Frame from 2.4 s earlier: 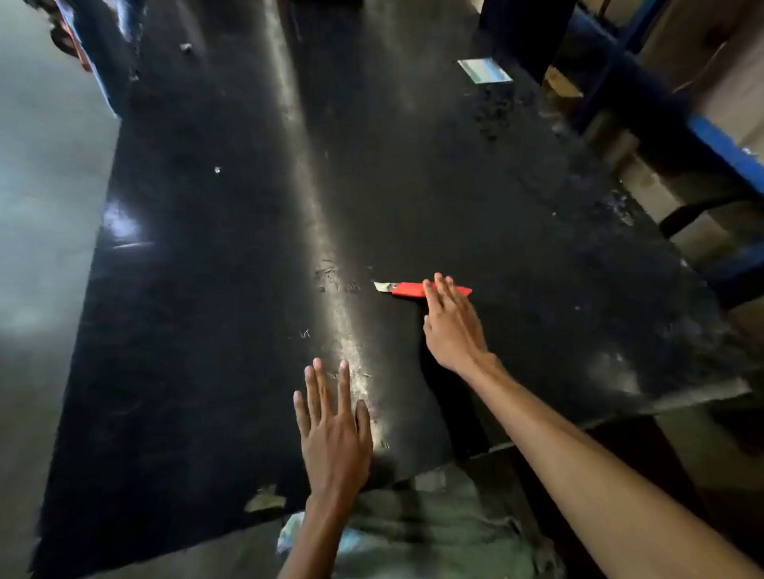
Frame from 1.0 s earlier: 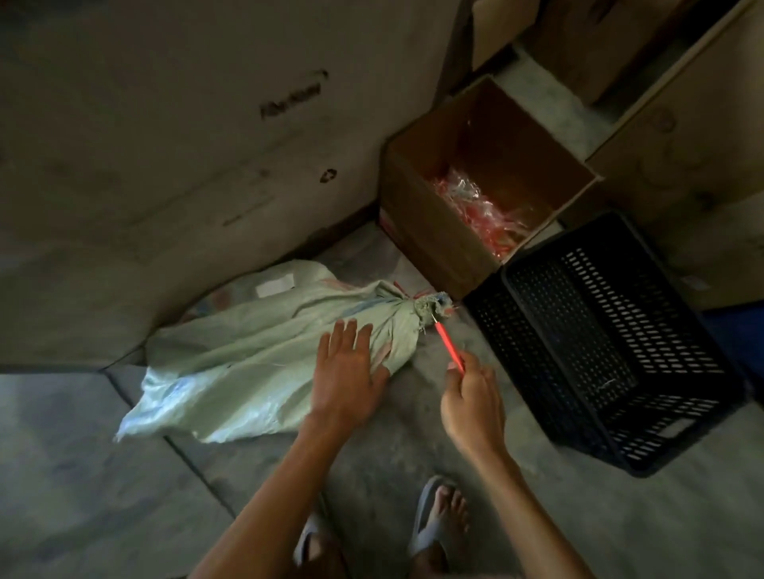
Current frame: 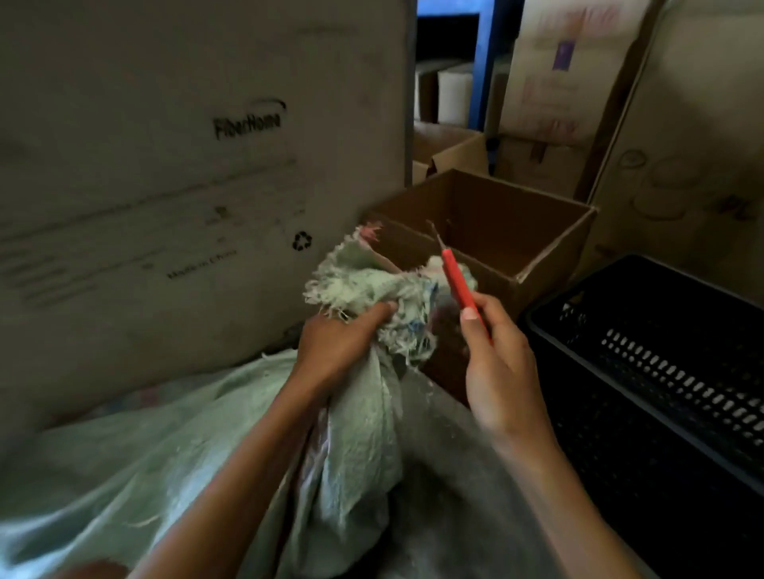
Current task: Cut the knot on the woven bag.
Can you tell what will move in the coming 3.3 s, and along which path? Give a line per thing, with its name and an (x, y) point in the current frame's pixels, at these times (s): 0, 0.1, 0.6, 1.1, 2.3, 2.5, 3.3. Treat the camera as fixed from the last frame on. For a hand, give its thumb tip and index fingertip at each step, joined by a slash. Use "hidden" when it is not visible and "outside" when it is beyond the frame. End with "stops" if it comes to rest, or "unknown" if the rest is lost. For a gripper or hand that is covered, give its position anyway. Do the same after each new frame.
red utility knife: (457, 281) (436, 245) (395, 184) (488, 210) (358, 289) (343, 301) (341, 299)
pale green woven bag: (269, 460) (291, 449) (307, 440) (339, 435) (282, 414) (277, 414) (288, 421)
left hand: (396, 300)/(379, 300) (356, 264)/(366, 287) (345, 378)/(357, 368) (338, 314)/(286, 292) (191, 176)/(241, 211) (182, 168)/(238, 217) (173, 170)/(221, 206)
right hand: (464, 303)/(442, 291) (441, 276)/(413, 266) (405, 209)/(365, 206) (402, 264)/(409, 251) (376, 285)/(367, 293) (350, 292)/(346, 275) (335, 302)/(340, 282)

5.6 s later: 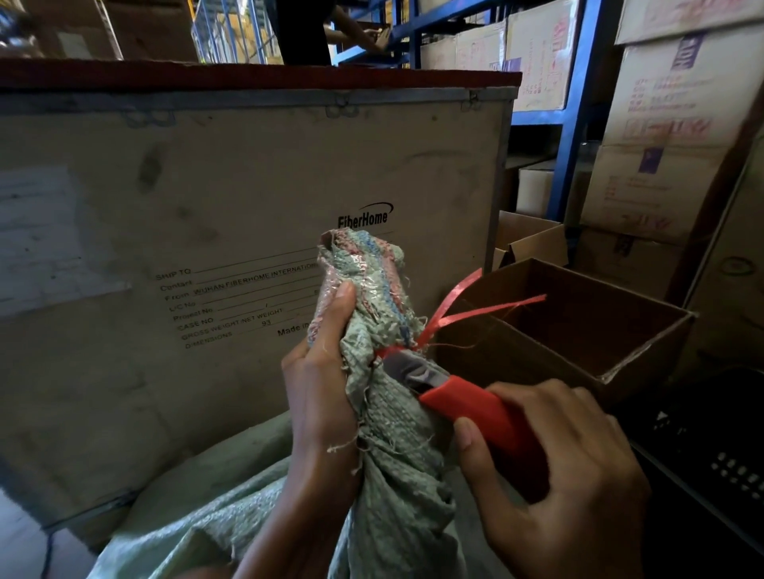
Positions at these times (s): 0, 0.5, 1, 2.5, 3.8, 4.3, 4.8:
red utility knife: (463, 404) (479, 410) (483, 407) (479, 403) (566, 382) (525, 385) (482, 408)
pale green woven bag: (376, 484) (381, 500) (393, 499) (425, 493) (443, 508) (437, 485) (411, 482)
left hand: (343, 296)/(364, 293) (373, 283)/(396, 291) (381, 298)/(397, 291) (390, 335)/(418, 355) (443, 352)/(496, 400) (436, 321)/(437, 314) (398, 319)/(415, 316)
right hand: (459, 417)/(478, 398) (476, 424)/(496, 402) (476, 422)/(498, 400) (473, 415)/(496, 409) (592, 382)/(528, 422) (580, 404)/(513, 442) (541, 412)/(491, 446)

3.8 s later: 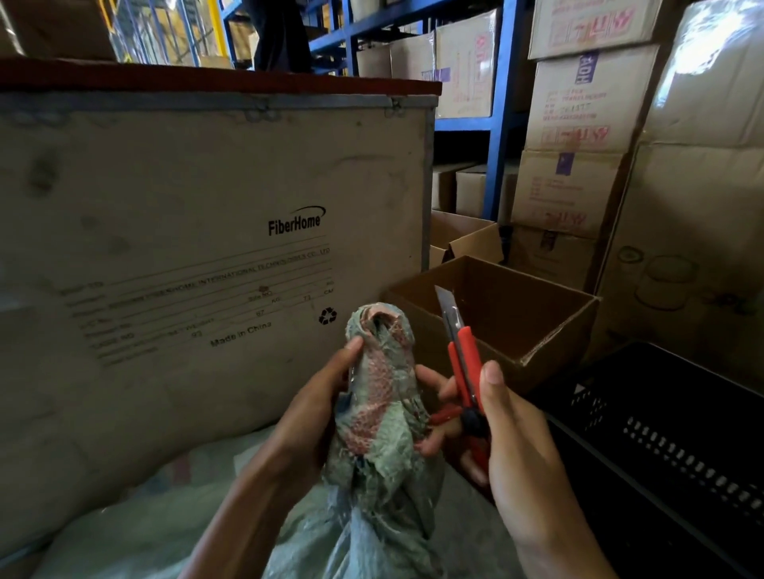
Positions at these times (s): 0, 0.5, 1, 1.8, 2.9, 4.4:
red utility knife: (466, 364) (425, 370) (392, 395) (500, 349) (424, 370) (455, 357)
pale green woven bag: (364, 495) (358, 475) (333, 475) (390, 516) (345, 515) (335, 482)
left hand: (362, 347)/(414, 388) (350, 317)/(360, 312) (315, 318)/(337, 315) (405, 378)/(418, 378) (342, 315)/(346, 330) (312, 310)/(350, 321)
right hand: (486, 362)/(436, 404) (461, 381)/(422, 424) (435, 392)/(407, 431) (455, 376)/(460, 356) (424, 376)/(411, 371) (435, 375)/(427, 370)

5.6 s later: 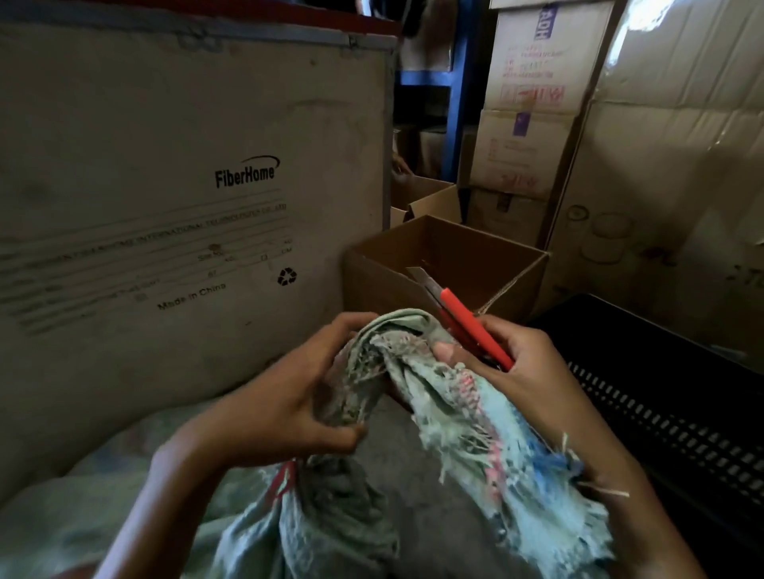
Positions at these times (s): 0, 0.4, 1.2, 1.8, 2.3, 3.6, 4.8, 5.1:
red utility knife: (466, 320) (470, 326) (393, 333) (380, 333) (309, 353) (175, 366) (171, 380) (186, 376)
pale green woven bag: (328, 489) (326, 490) (308, 495) (302, 500) (272, 482) (241, 447) (235, 455) (239, 453)
left hand: (376, 427)/(394, 332) (334, 309)/(335, 366) (313, 305)/(334, 319) (312, 354)/(313, 328) (246, 320)/(277, 324) (238, 297)/(196, 271) (236, 295)/(177, 260) (244, 294)/(187, 260)
right hand: (438, 352)/(436, 335) (451, 308)/(438, 323) (371, 344)/(401, 346) (370, 347)/(397, 338) (314, 383)/(351, 361) (298, 382)/(327, 390) (295, 383)/(329, 393) (299, 379)/(332, 387)

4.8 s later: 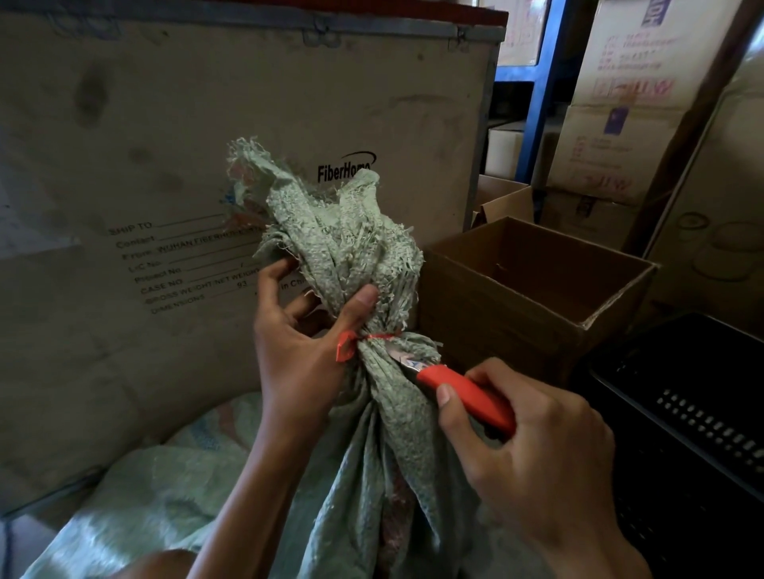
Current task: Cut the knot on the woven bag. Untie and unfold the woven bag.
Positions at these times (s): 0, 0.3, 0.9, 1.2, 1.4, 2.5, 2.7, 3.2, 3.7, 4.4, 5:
red utility knife: (458, 389) (468, 386) (455, 387) (470, 388) (488, 384) (556, 459) (525, 557) outside stops
pale green woven bag: (364, 454) (371, 453) (367, 456) (376, 464) (382, 470) (377, 491) (370, 519) (359, 533) (374, 520) (377, 502) (375, 509)
left hand: (372, 291)/(309, 252) (383, 291)/(320, 253) (365, 289)/(315, 277) (373, 292)/(321, 284) (371, 303)/(329, 302) (394, 346)/(363, 325) (406, 366)/(372, 336) (404, 379)/(382, 349) (433, 405)/(417, 366) (437, 391)/(409, 358) (383, 378)/(372, 356)
right hand: (439, 388)/(463, 402) (442, 385)/(464, 395) (423, 395)/(456, 383) (435, 391)/(466, 376) (439, 385)/(469, 374) (484, 439)/(498, 430) (492, 549)/(501, 531) (493, 489)/(484, 485) (493, 370)/(491, 408) (454, 387)/(435, 385) (507, 375)/(485, 384)

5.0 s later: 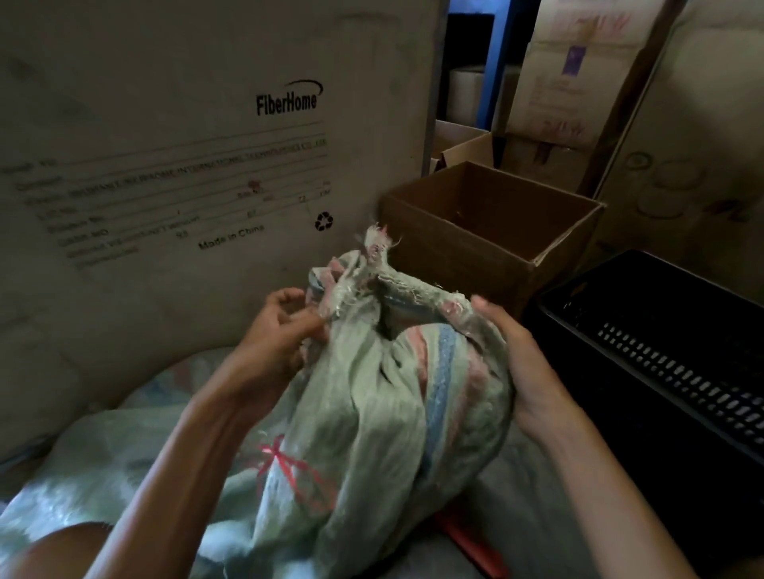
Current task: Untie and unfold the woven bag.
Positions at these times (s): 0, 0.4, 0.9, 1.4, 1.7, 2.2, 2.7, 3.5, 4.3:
pale green woven bag: (334, 442) (338, 471) (352, 458) (355, 474) (362, 463) (348, 443) (79, 24) hidden outside
left hand: (336, 318)/(325, 298) (374, 375)/(383, 380) (255, 341)/(260, 348) (365, 355)/(334, 322) (329, 373)/(303, 328) (387, 348)/(363, 358) outside/(47, 68) unknown
right hand: (459, 308)/(440, 320) (439, 383)/(472, 351) (523, 358)/(514, 364) (483, 324)/(464, 334) (480, 383)/(488, 348) (437, 363)/(445, 367) outside/(500, 107) unknown

